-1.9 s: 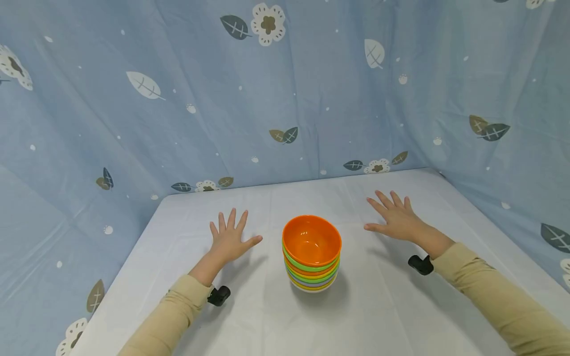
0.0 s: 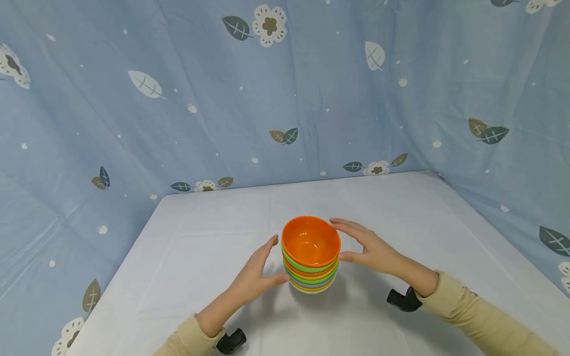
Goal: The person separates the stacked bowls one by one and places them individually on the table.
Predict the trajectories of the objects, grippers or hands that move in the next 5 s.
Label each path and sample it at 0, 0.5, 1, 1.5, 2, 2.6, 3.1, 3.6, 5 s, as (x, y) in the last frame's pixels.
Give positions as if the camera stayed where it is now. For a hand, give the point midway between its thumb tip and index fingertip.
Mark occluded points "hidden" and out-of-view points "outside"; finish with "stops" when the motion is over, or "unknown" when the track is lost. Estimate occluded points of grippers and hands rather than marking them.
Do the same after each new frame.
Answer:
orange plastic bowl: (311, 241) (311, 241) (312, 240) (315, 235) (326, 223) (345, 207) (354, 199) (364, 194) (377, 197)
left hand: (281, 257) (291, 257) (293, 259) (289, 260) stops
right hand: (332, 243) (324, 252) (329, 253) (333, 246) (344, 236) (362, 220) (371, 212) (379, 207) (388, 207)

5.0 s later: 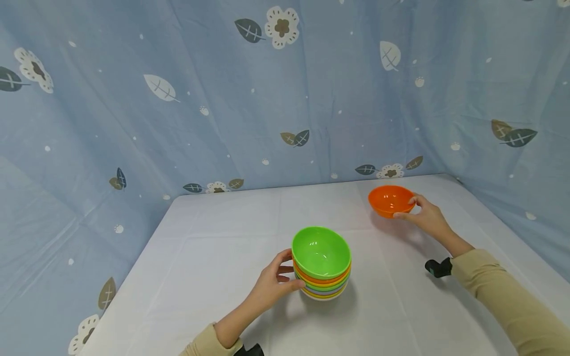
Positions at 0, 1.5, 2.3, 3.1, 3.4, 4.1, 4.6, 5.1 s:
right hand: (403, 211) (407, 204) (379, 216) (337, 258) (331, 265) (331, 259) unknown

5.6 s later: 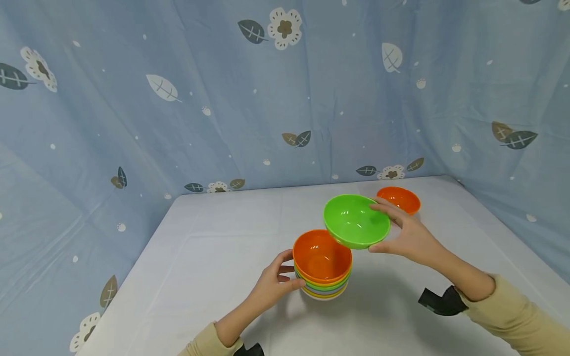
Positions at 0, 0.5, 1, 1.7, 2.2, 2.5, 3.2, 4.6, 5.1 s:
green plastic bowl: (356, 221) (403, 218) (433, 230) (430, 241) (424, 249) (422, 250) (423, 251) (412, 248) (412, 248)
right hand: (369, 228) (418, 223) (447, 235) (443, 249) (435, 256) (434, 258) (435, 262) (429, 247) (405, 233)

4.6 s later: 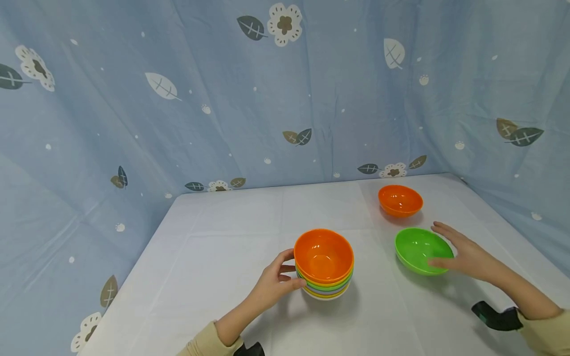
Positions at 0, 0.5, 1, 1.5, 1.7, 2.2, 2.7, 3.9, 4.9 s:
orange plastic bowl: (323, 255) (323, 255) (323, 255) (323, 255) (323, 255) (323, 254) (324, 250) (329, 199) (330, 202)
right hand: (431, 247) (408, 232) (372, 238) (339, 254) (333, 259) (330, 264) (332, 256) (336, 200) (334, 203)

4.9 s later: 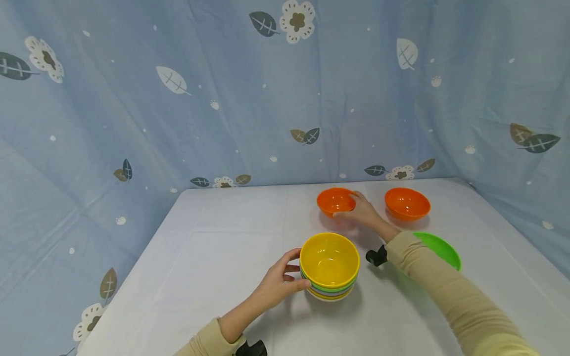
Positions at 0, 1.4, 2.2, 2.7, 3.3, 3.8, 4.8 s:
left hand: (306, 267) (306, 266) (307, 267) (308, 267) (308, 267) (309, 261) (321, 261)
right hand: (341, 203) (345, 204) (351, 226) (341, 261) (336, 271) (336, 268) (342, 269)

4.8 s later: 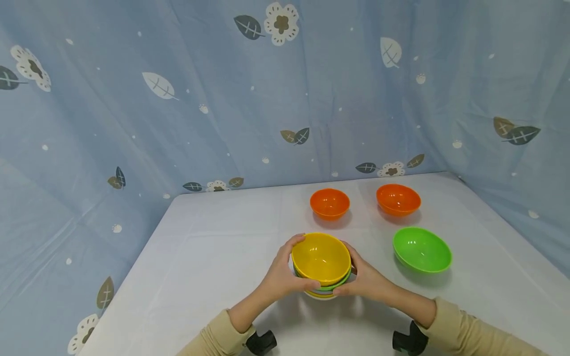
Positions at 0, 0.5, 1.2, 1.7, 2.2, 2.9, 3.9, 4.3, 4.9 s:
yellow plastic bowl: (321, 258) (307, 245) (281, 219) (271, 211) (268, 207) (266, 211) (266, 204) stops
left hand: (311, 259) (298, 245) (271, 222) (263, 214) (260, 208) (257, 210) (258, 210) (255, 210) (251, 208)

